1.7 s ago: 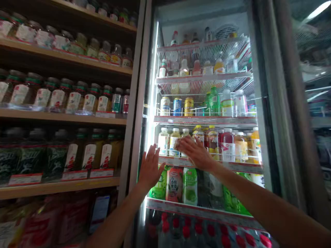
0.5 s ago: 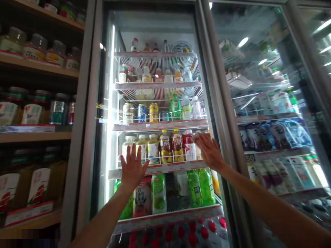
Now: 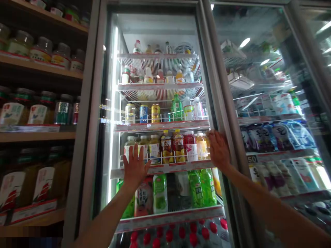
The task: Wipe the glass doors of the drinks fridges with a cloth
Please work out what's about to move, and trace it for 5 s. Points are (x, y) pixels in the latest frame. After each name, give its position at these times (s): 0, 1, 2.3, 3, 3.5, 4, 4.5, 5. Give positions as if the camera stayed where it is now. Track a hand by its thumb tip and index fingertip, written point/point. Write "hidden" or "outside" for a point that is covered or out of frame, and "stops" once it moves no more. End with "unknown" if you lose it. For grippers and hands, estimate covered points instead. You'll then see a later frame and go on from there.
small beige patterned cloth: (213, 138) (189, 143) (178, 161) (209, 153) (209, 160) (194, 166) (180, 169) (180, 169)
left hand: (149, 159)/(142, 146) (151, 160)/(143, 146) (151, 160)/(143, 148) (151, 165)/(143, 153) (151, 169)/(144, 156) (151, 171)/(144, 158) (152, 176)/(145, 163) (151, 178)/(145, 164)
right hand: (211, 149)/(210, 136) (188, 155)/(183, 144) (182, 171)/(175, 159) (203, 164)/(205, 152) (207, 174)/(208, 161) (195, 180)/(192, 167) (183, 180)/(177, 167) (184, 179)/(179, 167)

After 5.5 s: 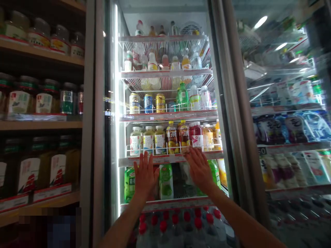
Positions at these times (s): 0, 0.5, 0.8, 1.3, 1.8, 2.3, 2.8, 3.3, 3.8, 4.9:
small beige patterned cloth: (191, 154) (209, 137) (176, 154) (205, 134) (176, 146) (173, 162) (183, 158) (211, 145) (223, 146) (173, 148)
left hand: (157, 167)/(152, 154) (157, 168)/(151, 155) (157, 168)/(152, 155) (157, 168)/(151, 155) (157, 168)/(151, 155) (157, 169)/(152, 155) (157, 169)/(151, 156) (162, 171)/(151, 156) (162, 171)/(151, 156) (156, 175)/(152, 160)
right hand: (193, 164)/(188, 152) (201, 150)/(203, 137) (181, 163)/(172, 151) (198, 148)/(198, 134) (181, 158)/(173, 148) (179, 168)/(167, 160) (191, 167)/(182, 157) (207, 157)/(206, 143) (215, 157)/(218, 145) (176, 157)/(165, 148)

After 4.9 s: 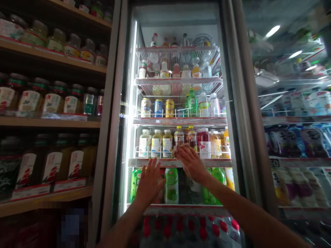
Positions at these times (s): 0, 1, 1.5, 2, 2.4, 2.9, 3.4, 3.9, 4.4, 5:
small beige patterned cloth: (180, 152) (180, 155) (172, 147) (175, 142) (166, 132) (181, 137) (166, 139) (168, 146) (146, 141) (159, 147)
left hand: (163, 177)/(160, 162) (187, 162)/(185, 148) (183, 154)/(181, 142) (184, 149)/(185, 136) (175, 137)/(173, 125) (185, 143)/(188, 132) (172, 147)/(173, 135) (176, 153)/(178, 141) (160, 144)/(155, 133) (169, 155)/(165, 142)
right hand: (183, 161)/(174, 152) (212, 155)/(216, 141) (213, 159)/(219, 146) (210, 155)/(215, 140) (203, 149)/(208, 136) stops

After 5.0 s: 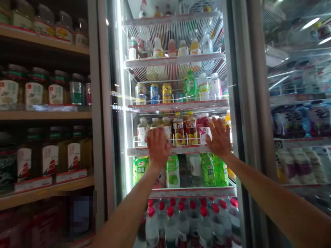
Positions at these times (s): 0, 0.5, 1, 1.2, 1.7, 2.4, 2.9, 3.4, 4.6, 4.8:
small beige patterned cloth: (157, 135) (162, 135) (159, 135) (165, 137) (169, 134) (130, 140) (155, 138) (169, 136) (138, 147) (158, 151)
left hand: (167, 143)/(163, 130) (171, 141)/(169, 129) (172, 143)/(169, 131) (173, 146)/(174, 135) (177, 144)/(178, 132) (144, 141)/(138, 130) (166, 144)/(164, 132) (179, 142)/(178, 130) (151, 149)/(148, 138) (167, 157)/(166, 145)

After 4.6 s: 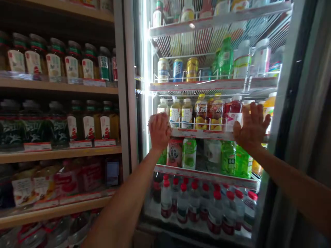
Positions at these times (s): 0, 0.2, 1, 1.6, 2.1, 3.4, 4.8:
small beige patterned cloth: (159, 124) (178, 130) (168, 129) (195, 144) (175, 136) (197, 135) (190, 94)
left hand: (171, 128)/(169, 116) (186, 137)/(187, 125) (181, 136)/(180, 124) (199, 153)/(208, 147) (180, 145)/(186, 136) (201, 143)/(210, 137) (201, 102)/(204, 86)

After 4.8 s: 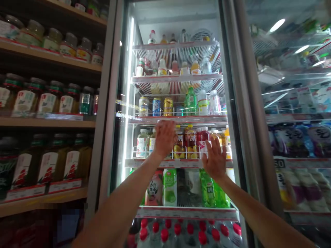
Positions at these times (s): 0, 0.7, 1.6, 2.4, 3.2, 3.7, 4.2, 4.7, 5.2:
small beige patterned cloth: (165, 129) (156, 122) (157, 133) (141, 133) (135, 130) (165, 132) (180, 124) (179, 129) (187, 134)
left hand: (175, 135)/(176, 123) (162, 129)/(164, 118) (166, 139)/(166, 128) (154, 136)/(149, 125) (148, 132)/(143, 121) (167, 140)/(157, 126) (151, 148)/(146, 135) stops
right hand: (204, 153)/(206, 139) (204, 153)/(206, 139) (204, 153)/(206, 139) (184, 141)/(183, 129) (186, 141)/(184, 129) (174, 143)/(168, 131) (179, 136)/(173, 125) (180, 142)/(174, 132) (187, 147)/(181, 135)

